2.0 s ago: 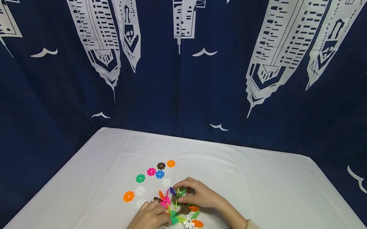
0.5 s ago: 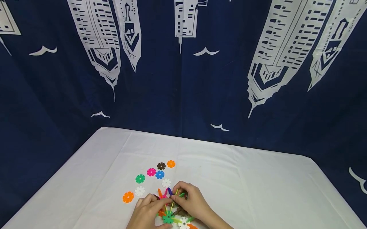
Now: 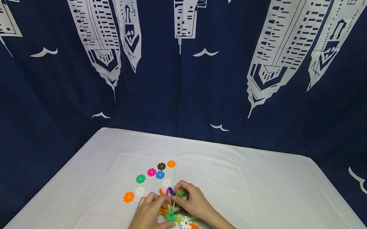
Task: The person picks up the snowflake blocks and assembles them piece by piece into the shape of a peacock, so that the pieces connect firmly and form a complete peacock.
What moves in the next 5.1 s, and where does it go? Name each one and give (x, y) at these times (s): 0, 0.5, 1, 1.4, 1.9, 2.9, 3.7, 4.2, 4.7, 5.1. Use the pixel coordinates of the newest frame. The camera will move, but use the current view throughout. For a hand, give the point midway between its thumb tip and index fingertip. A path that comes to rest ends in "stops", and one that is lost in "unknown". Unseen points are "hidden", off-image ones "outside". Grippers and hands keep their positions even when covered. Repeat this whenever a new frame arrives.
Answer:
multicolored snowflake block assembly: (177, 211) (200, 185) (203, 180) stops
light green snowflake block: hidden hidden (177, 202) (177, 201) (177, 200) (180, 200) (180, 195) (180, 195) (178, 199) (177, 196)
dark green snowflake block: (140, 179) (140, 179) (140, 179) (140, 179) (140, 179) (141, 180) (171, 201) (174, 201) (172, 206) (173, 202)
left hand: (178, 212) (199, 189) (193, 183) (162, 202) (149, 209) (144, 178) (175, 198) (179, 200) (180, 202) (180, 197)
right hand: (177, 195) (204, 171) (215, 169) (183, 198) (178, 201) (181, 201) (186, 193) (185, 195) stops

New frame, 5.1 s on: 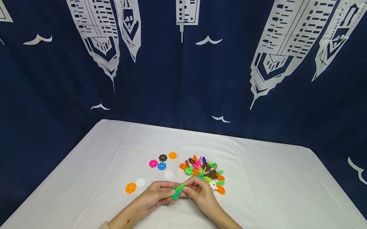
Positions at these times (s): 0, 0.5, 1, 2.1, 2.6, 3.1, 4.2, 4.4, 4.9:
light green snowflake block: (180, 188) (179, 195) (174, 192) (174, 185) stops
dark green snowflake block: (175, 193) (173, 201) (170, 198) (171, 190) (170, 188) (170, 187) (168, 185) (169, 186) (166, 188)
white snowflake block: (168, 174) (168, 174) (169, 173) (187, 187) (186, 186) (189, 182) (185, 185) stops
left hand: (182, 188) (181, 197) (179, 195) (181, 189) stops
right hand: (186, 189) (181, 176) (172, 173) (193, 185) (192, 184) (194, 181) (190, 185) stops

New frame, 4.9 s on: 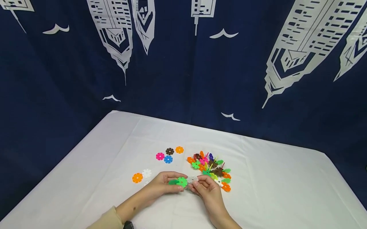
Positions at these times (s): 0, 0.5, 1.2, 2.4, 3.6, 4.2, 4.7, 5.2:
light green snowflake block: (182, 182) (182, 184) (183, 184) (185, 182) (174, 186) (177, 207) (176, 189) (175, 175)
dark green snowflake block: (173, 182) (173, 183) (174, 184) (176, 182) (166, 188) (170, 203) (169, 188) (167, 178)
white snowflake block: (192, 180) (192, 181) (191, 182) (193, 181) (180, 190) (183, 218) (182, 196) (183, 176)
white snowflake block: (146, 173) (146, 173) (146, 173) (146, 173) (146, 173) (146, 173) (148, 173) (182, 169)
left hand: (189, 182) (190, 184) (190, 184) (193, 183) (183, 193) (184, 219) (186, 198) (187, 179)
right hand: (198, 181) (198, 181) (196, 184) (198, 184) (175, 171) (157, 168) (158, 173) (189, 167)

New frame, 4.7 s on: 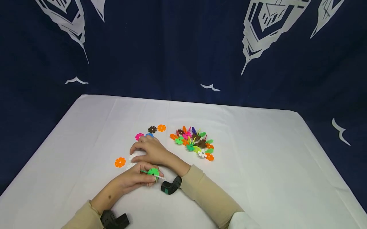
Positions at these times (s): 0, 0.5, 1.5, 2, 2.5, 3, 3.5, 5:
light green snowflake block: (153, 172) (153, 158) (155, 158) stops
dark green snowflake block: (146, 172) (144, 162) (147, 161) stops
white snowflake block: (160, 177) (161, 158) (163, 157) stops
white snowflake block: (131, 158) (164, 149) (173, 160) (174, 157) (173, 158) (172, 159) (171, 161) (173, 158)
left hand: (164, 178) (165, 160) (166, 157) (166, 156) stops
right hand: (137, 158) (167, 148) (177, 161) (177, 160) (175, 160) (176, 161) (174, 162) (177, 160)

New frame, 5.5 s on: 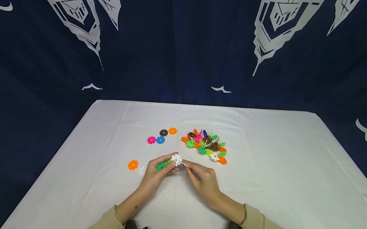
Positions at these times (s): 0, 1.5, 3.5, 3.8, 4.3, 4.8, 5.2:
light green snowflake block: (169, 163) (169, 167) hidden (171, 172) stops
dark green snowflake block: (162, 166) (161, 168) (160, 168) (164, 171) (169, 176) stops
white snowflake block: (176, 160) (178, 165) (165, 159) (177, 163) (178, 166) stops
white snowflake block: (184, 164) (186, 172) (196, 170) (184, 174) (186, 174) (186, 175) (189, 173)
left hand: (180, 159) (184, 164) (173, 160) (180, 165) stops
right hand: (188, 165) (192, 173) (198, 173) (190, 176) (191, 176) (192, 176) (195, 174)

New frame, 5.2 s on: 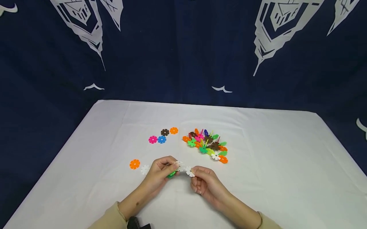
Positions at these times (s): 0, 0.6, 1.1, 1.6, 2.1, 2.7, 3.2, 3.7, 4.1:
light green snowflake block: (173, 173) (174, 176) (174, 178) (174, 177) (176, 179) (174, 174) (174, 171) (170, 165) (140, 146)
dark green snowflake block: (170, 176) (170, 179) (169, 181) (169, 180) (171, 181) (168, 175) (167, 172) (163, 161) (134, 143)
white snowflake block: (179, 165) (182, 170) (182, 172) (182, 172) (183, 174) (184, 173) (183, 172) (179, 168) (149, 149)
white snowflake block: (190, 172) (192, 174) (191, 176) (193, 173) (190, 176) (190, 177) (189, 176) (182, 175) (152, 156)
left hand: (182, 166) (183, 170) (185, 172) (185, 171) (186, 173) (188, 175) (188, 170) (184, 166) (156, 150)
right hand: (196, 173) (198, 175) (196, 177) (198, 176) (195, 178) (195, 179) (194, 177) (184, 177) (171, 147)

